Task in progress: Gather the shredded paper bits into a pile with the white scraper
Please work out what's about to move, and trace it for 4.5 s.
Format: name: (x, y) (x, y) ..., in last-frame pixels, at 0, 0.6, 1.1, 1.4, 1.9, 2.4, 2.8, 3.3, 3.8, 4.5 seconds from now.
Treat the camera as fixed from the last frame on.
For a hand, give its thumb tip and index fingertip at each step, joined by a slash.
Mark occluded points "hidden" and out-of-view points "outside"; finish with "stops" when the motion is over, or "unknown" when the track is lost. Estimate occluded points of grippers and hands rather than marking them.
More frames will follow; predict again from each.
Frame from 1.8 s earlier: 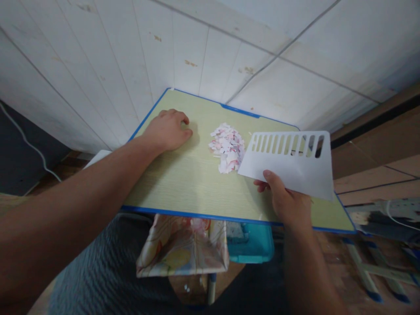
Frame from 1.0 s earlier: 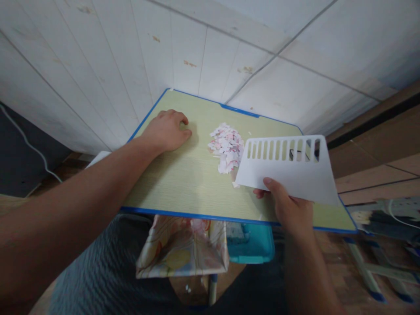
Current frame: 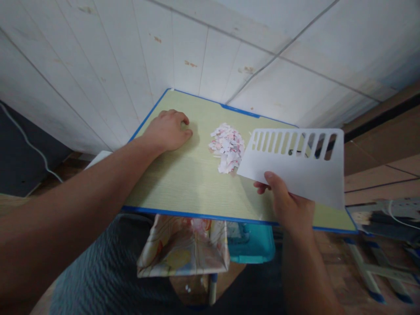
white slotted plastic scraper: (295, 164) (283, 169) (268, 174) (258, 183) (267, 177) (284, 177) (273, 185) (267, 189) (310, 166) (305, 173)
right hand: (263, 173)/(260, 186) (258, 176)/(256, 198) (246, 189)/(245, 209) (239, 198)/(243, 219) (250, 191)/(251, 212) (259, 186)/(260, 209) (250, 196)/(255, 221) (248, 206)/(249, 227) (280, 170)/(277, 179) (284, 179)/(282, 184)

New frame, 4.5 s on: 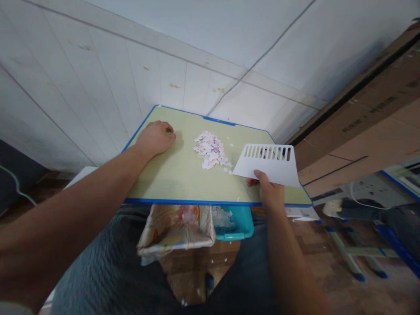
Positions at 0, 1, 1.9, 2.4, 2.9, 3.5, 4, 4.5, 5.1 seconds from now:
white slotted plastic scraper: (268, 164) (263, 167) (267, 157) (258, 153) (262, 156) (264, 155) (260, 155) (264, 156) (266, 155)
left hand: (173, 135)/(173, 134) (163, 151)/(158, 146) stops
right hand: (254, 170)/(254, 175) (254, 175)/(257, 173) (252, 161)/(255, 163) (245, 161)/(245, 161) (250, 163)/(250, 165) (249, 162)/(250, 163) (248, 162)/(249, 164) (249, 160)/(249, 163) (252, 160)/(251, 163)

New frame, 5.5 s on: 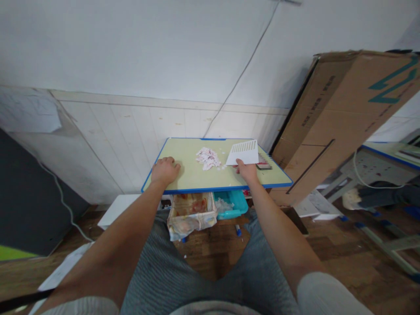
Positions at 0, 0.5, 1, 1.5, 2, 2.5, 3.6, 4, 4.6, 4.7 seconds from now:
white slotted plastic scraper: (243, 153) (243, 158) (243, 163) (245, 162) (241, 165) (243, 158) (242, 156) (243, 156) (239, 157) (235, 157)
right hand: (236, 159)/(237, 162) (237, 163)/(239, 163) (240, 169)/(242, 168) (242, 168)/(244, 164) (242, 170)/(244, 165) (233, 162)/(236, 162) (234, 163)/(235, 161) (235, 162)/(237, 162) (232, 163)/(234, 164) (229, 164)/(233, 165)

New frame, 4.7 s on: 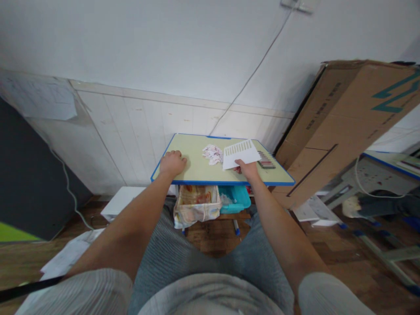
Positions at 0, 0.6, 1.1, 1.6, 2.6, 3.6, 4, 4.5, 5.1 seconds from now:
white slotted plastic scraper: (240, 154) (242, 157) (242, 160) (249, 157) (239, 154) (233, 159) (242, 160) (238, 157) (229, 162)
right hand: (234, 160)/(237, 161) (234, 164)/(237, 167) (237, 168)/(239, 168) (240, 162)/(243, 164) (232, 162)/(234, 164) (227, 167)/(231, 169) (237, 165)/(241, 166) (230, 164)/(234, 167) (223, 169)/(228, 172)

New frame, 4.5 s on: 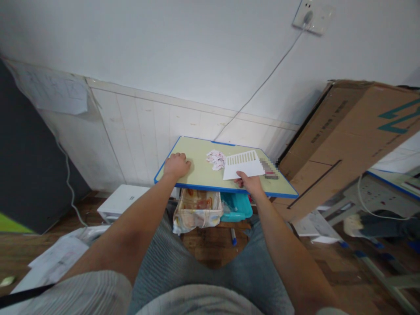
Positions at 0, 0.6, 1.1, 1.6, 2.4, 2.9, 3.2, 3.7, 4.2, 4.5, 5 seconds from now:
white slotted plastic scraper: (243, 164) (234, 169) (248, 161) (241, 163) (239, 165) (253, 163) (251, 163) (244, 165) (251, 168) (254, 163) (251, 164)
right hand: (235, 171)/(238, 174) (227, 176)/(232, 179) (239, 165)/(240, 167) (232, 170)/(235, 173) (233, 171)/(236, 172) (244, 167)/(246, 168) (241, 168)/(244, 171) (236, 173)/(240, 176) (245, 173)/(249, 174) (243, 169)/(247, 171) (242, 170)/(246, 172)

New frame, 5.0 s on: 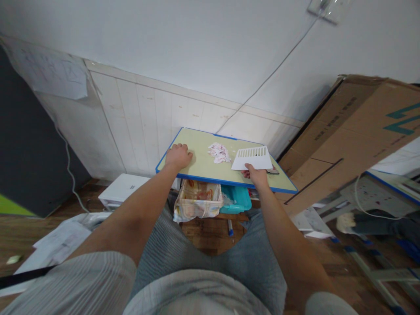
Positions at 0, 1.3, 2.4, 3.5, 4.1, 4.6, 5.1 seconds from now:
white slotted plastic scraper: (253, 158) (253, 162) (236, 161) (244, 156) (236, 152) (234, 152) (238, 155)
right hand: (243, 164)/(247, 166) (247, 168)/(250, 170) (232, 168)/(234, 169) (234, 160)/(236, 162) (225, 156)/(229, 159) (227, 158)/(230, 160) (231, 160)/(233, 162)

